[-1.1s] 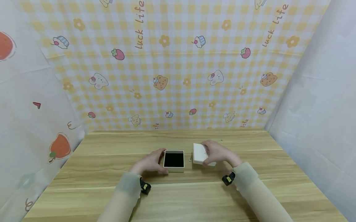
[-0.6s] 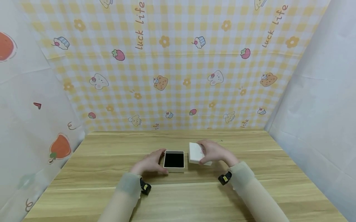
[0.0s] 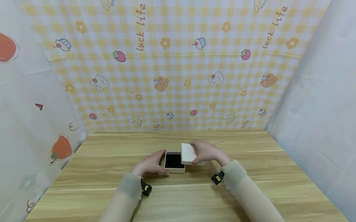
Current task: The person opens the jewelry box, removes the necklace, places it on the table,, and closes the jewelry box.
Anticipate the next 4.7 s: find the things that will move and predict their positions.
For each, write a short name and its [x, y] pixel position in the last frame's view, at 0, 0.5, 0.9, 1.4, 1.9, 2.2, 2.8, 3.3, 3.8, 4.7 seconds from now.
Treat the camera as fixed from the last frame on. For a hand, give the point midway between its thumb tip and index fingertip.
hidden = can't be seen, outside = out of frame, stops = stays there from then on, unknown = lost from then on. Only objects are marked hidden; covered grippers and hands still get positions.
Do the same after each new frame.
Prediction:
white jewelry box lid: [191, 154] [185, 154] [181, 155] [177, 156] [174, 157] [174, 157] [173, 157] [173, 158] stops
left hand: [165, 162] [166, 163] [167, 163] [166, 163] [166, 163] [166, 164] [165, 167] [166, 166] [166, 167] [165, 170]
right hand: [188, 154] [183, 155] [178, 156] [174, 157] [172, 158] [172, 158] [171, 159] [171, 160] stops

